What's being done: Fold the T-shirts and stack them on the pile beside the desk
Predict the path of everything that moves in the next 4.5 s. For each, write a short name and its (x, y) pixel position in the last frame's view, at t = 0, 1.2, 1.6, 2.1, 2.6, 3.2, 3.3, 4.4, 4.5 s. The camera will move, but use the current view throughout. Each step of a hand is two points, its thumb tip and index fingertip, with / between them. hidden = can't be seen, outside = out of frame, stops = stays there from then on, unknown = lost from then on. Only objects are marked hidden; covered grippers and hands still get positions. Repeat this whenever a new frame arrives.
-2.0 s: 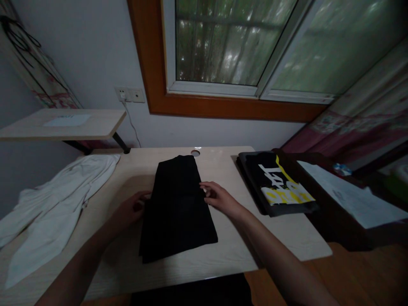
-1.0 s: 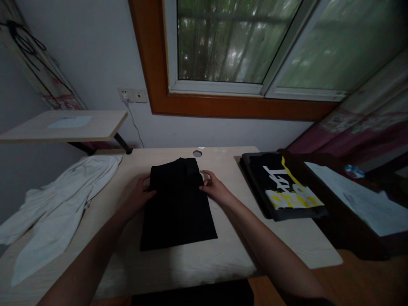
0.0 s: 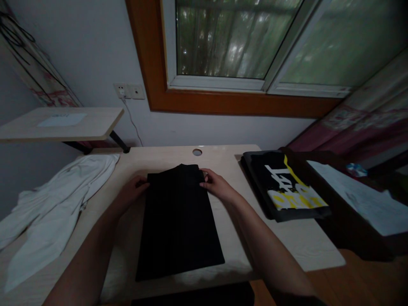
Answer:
plain black T-shirt: (179, 221) (179, 219) (180, 217) (180, 219) (179, 211) stops
left hand: (151, 183)/(149, 184) (154, 175)/(146, 163) (156, 175)/(147, 165) (160, 179)/(153, 166) (158, 177)/(154, 163) (173, 188)/(178, 175) (176, 191)/(179, 178) (175, 245)/(177, 221) (173, 238)/(176, 216)
right hand: (201, 185)/(199, 171) (204, 173)/(205, 162) (203, 171)/(204, 161) (200, 176)/(198, 167) (197, 171)/(194, 165) (186, 181)/(184, 168) (182, 184)/(180, 171) (191, 221)/(188, 199) (189, 219)/(186, 199)

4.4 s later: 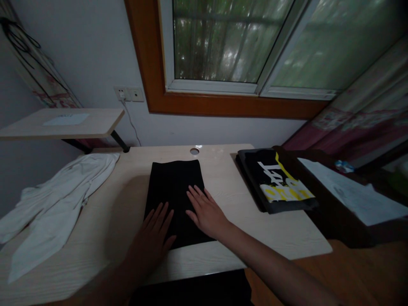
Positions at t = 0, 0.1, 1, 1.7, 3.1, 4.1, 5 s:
left hand: (173, 234)/(175, 212) (171, 227)/(174, 207) (167, 189)/(166, 176) (165, 189)/(163, 177) (156, 186)/(156, 175) (163, 222)/(165, 203) (151, 215)/(158, 205)
right hand: (188, 212)/(186, 192) (186, 210)/(184, 192) (187, 204)/(188, 187) (178, 174)/(182, 163) (201, 172)/(200, 163) (192, 215)/(192, 195) (205, 207)/(198, 197)

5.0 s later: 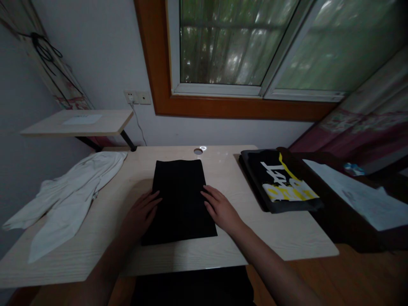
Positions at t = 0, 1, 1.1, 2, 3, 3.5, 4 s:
left hand: (155, 207)/(162, 199) (152, 206)/(158, 199) (152, 206)/(158, 199) (149, 204)/(155, 196) (161, 184)/(151, 170) (161, 188)/(153, 172) unknown
right hand: (207, 202)/(200, 192) (205, 202)/(200, 191) (204, 202)/(201, 190) (211, 194)/(208, 186) (200, 184)/(202, 172) (198, 190)/(201, 173) (196, 193)/(192, 187)

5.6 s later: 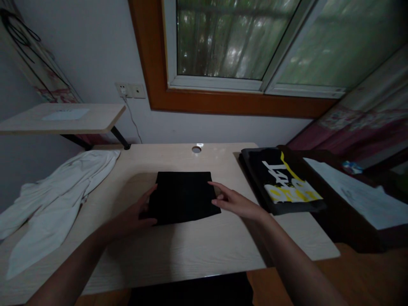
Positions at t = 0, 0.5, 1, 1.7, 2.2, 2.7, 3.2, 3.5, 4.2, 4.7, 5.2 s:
plain black T-shirt: (184, 197) (184, 196) (186, 198) (185, 204) (185, 209) (183, 205) (186, 203) (186, 203) (184, 201) stops
left hand: (156, 218)/(154, 185) (166, 208)/(159, 178) (170, 205)/(161, 175) (161, 201)/(157, 180) (160, 199)/(163, 179) (157, 194)/(155, 174) (155, 190)/(154, 174) (156, 187)/(154, 173) (151, 183)/(152, 176) stops
right hand: (214, 201)/(209, 183) (204, 189)/(205, 171) (206, 189)/(208, 187) (210, 196)/(207, 189) (207, 198)/(207, 193) (202, 186)/(202, 183) (202, 180)/(202, 177) (204, 177)/(205, 177) (208, 174)/(209, 173) stops

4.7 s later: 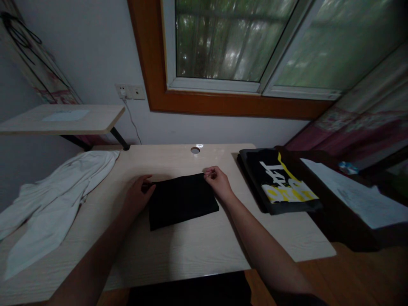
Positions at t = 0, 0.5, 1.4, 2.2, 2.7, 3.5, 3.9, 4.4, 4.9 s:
left hand: (154, 185)/(151, 177) (151, 184)/(149, 177) (187, 207)/(188, 191) (173, 201)/(170, 185) (159, 200)/(158, 185) (180, 210)/(180, 193) (179, 221)/(179, 195) (154, 211)/(158, 194) (179, 203)/(184, 189)
right hand: (206, 176)/(207, 173) (206, 175)/(205, 174) (203, 177)/(196, 174) (188, 194)/(188, 178) (198, 191)/(196, 176) (202, 189)/(195, 178) (193, 201)/(189, 184) (205, 188)/(203, 176) (203, 186)/(196, 176)

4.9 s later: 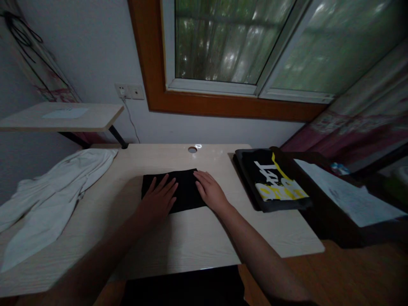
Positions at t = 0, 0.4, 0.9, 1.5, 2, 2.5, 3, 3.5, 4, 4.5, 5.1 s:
plain black T-shirt: (173, 192) (171, 192) (171, 192) (171, 192) (171, 192) (171, 192) (171, 192) (167, 187) (166, 186) (169, 188) (180, 185)
left hand: (175, 199)/(179, 186) (176, 188)/(178, 175) (152, 184)/(153, 174) (151, 185)/(152, 175) (151, 185)/(152, 174) (146, 183)/(146, 173) (166, 197)/(170, 183) (170, 207)/(172, 186) (171, 205)/(173, 186) (168, 203)/(176, 190) (169, 179)/(170, 176)
right hand: (198, 183)/(192, 173) (193, 189)/(188, 179) (192, 190)/(186, 179) (157, 195)/(159, 179) (180, 187)/(180, 172) (202, 181)/(198, 173) (203, 184)/(196, 177) (195, 206)/(190, 197) (198, 196)/(192, 191) (201, 198)/(195, 192) (221, 178)/(216, 169)

